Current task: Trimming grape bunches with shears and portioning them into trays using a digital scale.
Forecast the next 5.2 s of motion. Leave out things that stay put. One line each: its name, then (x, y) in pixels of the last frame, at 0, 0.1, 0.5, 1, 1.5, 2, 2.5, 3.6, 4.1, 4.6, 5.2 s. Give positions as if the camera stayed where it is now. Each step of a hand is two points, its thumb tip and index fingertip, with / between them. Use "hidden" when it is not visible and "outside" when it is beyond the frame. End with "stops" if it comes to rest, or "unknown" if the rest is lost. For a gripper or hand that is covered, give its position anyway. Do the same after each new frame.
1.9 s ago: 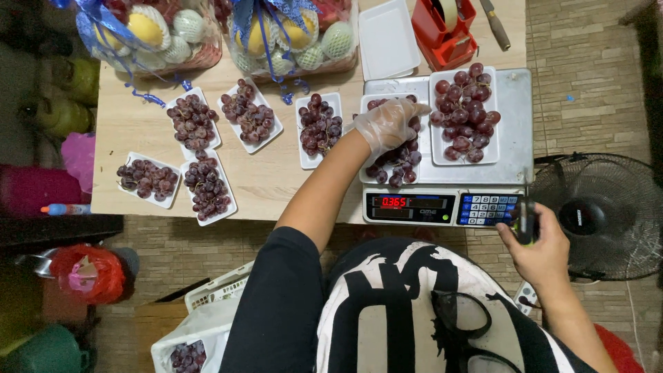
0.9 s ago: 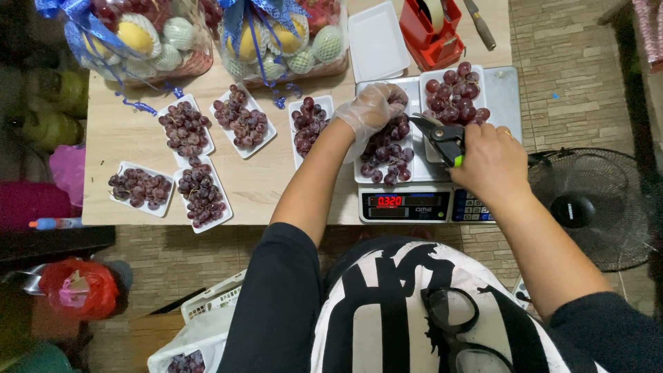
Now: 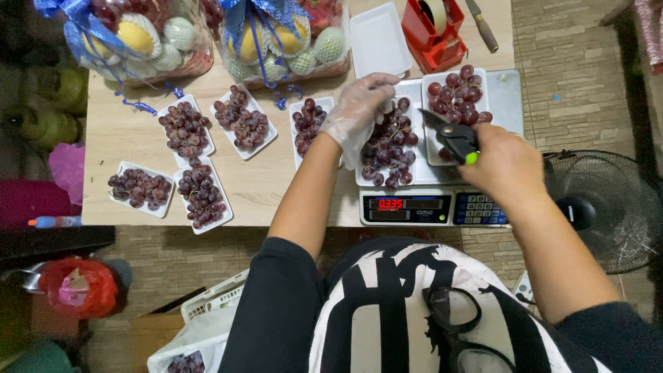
black and green pruning shears: (457, 140) (483, 143) (532, 179) (483, 194) (471, 188) (441, 173) (480, 189) (498, 201) (492, 201) (484, 205) (522, 209)
small grape sprig: (381, 105) (364, 103) (325, 135) (319, 143) stops
left hand: (395, 89)/(398, 84) (369, 86)/(375, 84) (325, 112)/(327, 106) (350, 145)/(350, 135) (354, 144)/(357, 131) (361, 149)/(358, 133) (358, 199)/(356, 198) (388, 189)/(411, 168) (397, 165)/(400, 158) (393, 173)/(400, 163) (415, 106)/(419, 94)
right hand: (468, 162)/(483, 145) (482, 170)/(500, 150) (514, 197)/(530, 188) (470, 208)/(481, 201) (455, 200)/(467, 195) (429, 185)/(449, 180) (464, 199)/(478, 199) (482, 217)/(488, 206) (477, 218)/(484, 212) (471, 219)/(477, 206) (502, 224)/(511, 225)

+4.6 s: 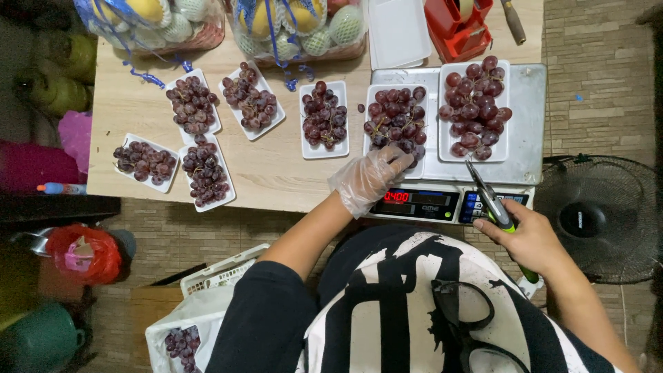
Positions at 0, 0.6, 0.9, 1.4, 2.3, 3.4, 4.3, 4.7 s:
black and green pruning shears: (494, 208) (534, 216) (533, 220) (534, 225) (457, 175) (481, 183) (499, 191) (500, 189)
left hand: (402, 167)/(410, 158) (432, 99)/(437, 86) (460, 131)/(474, 115) (455, 119)/(467, 109) (357, 150)/(360, 144) (381, 95)/(381, 83) (421, 105)/(422, 97) (409, 78)/(415, 81)
right hand: (479, 222)/(487, 209) (511, 229)/(521, 231) (513, 232)/(523, 237) (513, 236)/(525, 242) (440, 204)/(434, 174) (467, 213)/(456, 184) (480, 218)/(471, 189) (481, 217)/(472, 188)

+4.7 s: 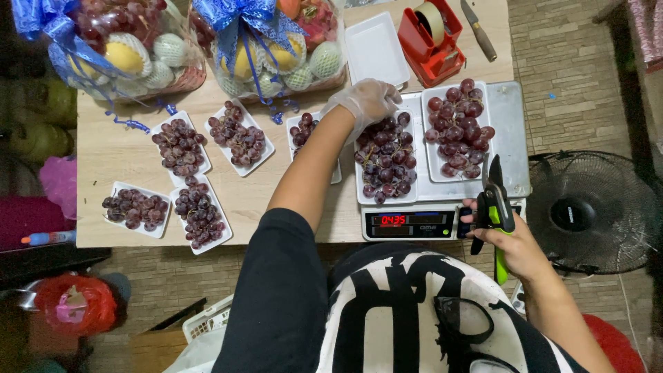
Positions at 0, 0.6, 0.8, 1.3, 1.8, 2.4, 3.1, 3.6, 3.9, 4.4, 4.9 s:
black and green pruning shears: (495, 205) (494, 207) (491, 208) (485, 207) (466, 197) (450, 202) (417, 179) (507, 190) (538, 206) (512, 212) (434, 192)
left hand: (393, 105)/(400, 107) (413, 151)/(404, 143) (413, 137)/(411, 142) (401, 161)/(404, 157) (409, 154)/(420, 143) (398, 145)/(406, 135) (387, 152)/(393, 135) (423, 158)/(432, 150) (416, 158)/(424, 151) (347, 183)/(345, 173) (358, 188)/(352, 175)
right hand: (480, 234)/(468, 205) (481, 237)/(467, 207) (475, 238)/(466, 211) (464, 238)/(462, 215) (450, 212)/(448, 211) (440, 217)/(436, 222) (406, 190)/(403, 197) (490, 207)/(473, 196) (520, 223)/(504, 211) (495, 238)/(487, 213) (422, 218)/(416, 198)

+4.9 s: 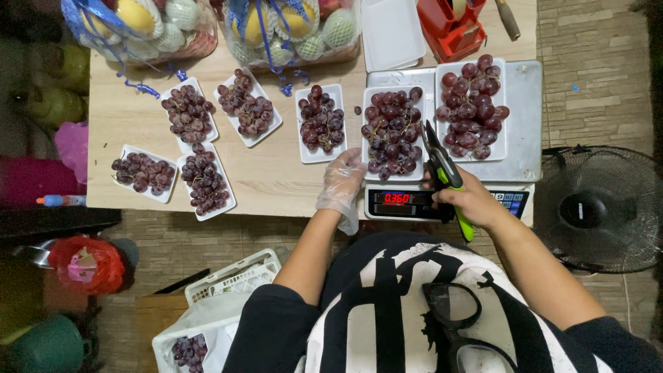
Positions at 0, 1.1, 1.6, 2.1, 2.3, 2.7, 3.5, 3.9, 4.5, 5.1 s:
black and green pruning shears: (444, 173) (424, 180) (586, 187) (559, 221) (549, 224) (533, 227) (533, 222) (531, 223) (569, 226) (569, 226)
white tray of small dark grapes: (393, 134) (346, 162) (260, 183) stops
white tray of large red grapes: (471, 109) (471, 109) (471, 109) (471, 109) (471, 109) (467, 113) (451, 88) (422, 99) (415, 125) (414, 127)
left hand: (367, 166)/(362, 154) (326, 192)/(322, 176) (253, 215)/(244, 201) (335, 160)/(329, 166) (427, 142)/(422, 129) (437, 131)/(431, 124) (415, 120)/(411, 90) (392, 127)/(390, 101) (381, 141)/(385, 126) (353, 141)/(355, 130)
right hand: (430, 199)/(426, 179) (419, 210)/(408, 182) (550, 195)/(553, 180) (528, 224)/(543, 213) (521, 221)/(536, 211) (507, 224)/(526, 213) (502, 218)/(522, 213) (504, 220)/(523, 214) (534, 224)/(550, 218) (535, 225)/(552, 217)

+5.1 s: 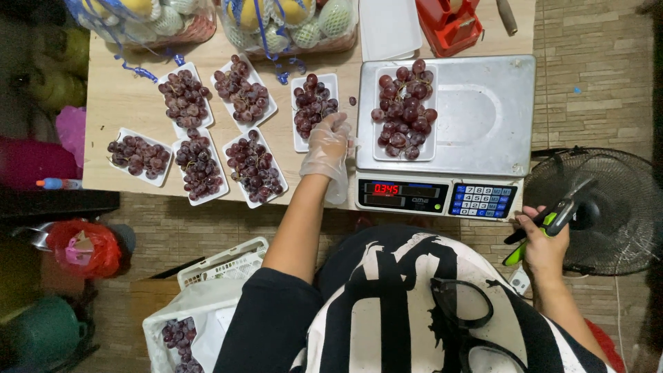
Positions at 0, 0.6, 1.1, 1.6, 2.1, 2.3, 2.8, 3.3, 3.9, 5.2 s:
black and green pruning shears: (555, 218) (549, 221) (534, 212) (554, 209) (576, 184) (571, 176) (572, 175) (617, 201) (495, 151) (249, 290)
white tray of large red grapes: (405, 112) (405, 112) (410, 113) (372, 139) (315, 208) (325, 203) (322, 184) (327, 182) stops
left hand: (344, 125)/(346, 114) (360, 127)/(361, 117) (384, 136)/(380, 133) (347, 169)/(347, 139) (298, 233)/(293, 211) (307, 225)/(303, 206) (304, 207)/(297, 199) (349, 114)/(353, 98) (297, 127)/(292, 119) (232, 301)/(231, 290)
right hand: (522, 216)/(539, 209) (520, 219)/(534, 212) (505, 214)/(519, 206) (524, 212)/(540, 201) (548, 184)/(566, 172) (545, 176)/(561, 162) (544, 179)/(563, 163) (571, 206)/(588, 184) (468, 183)/(458, 153) (242, 272)/(282, 272)

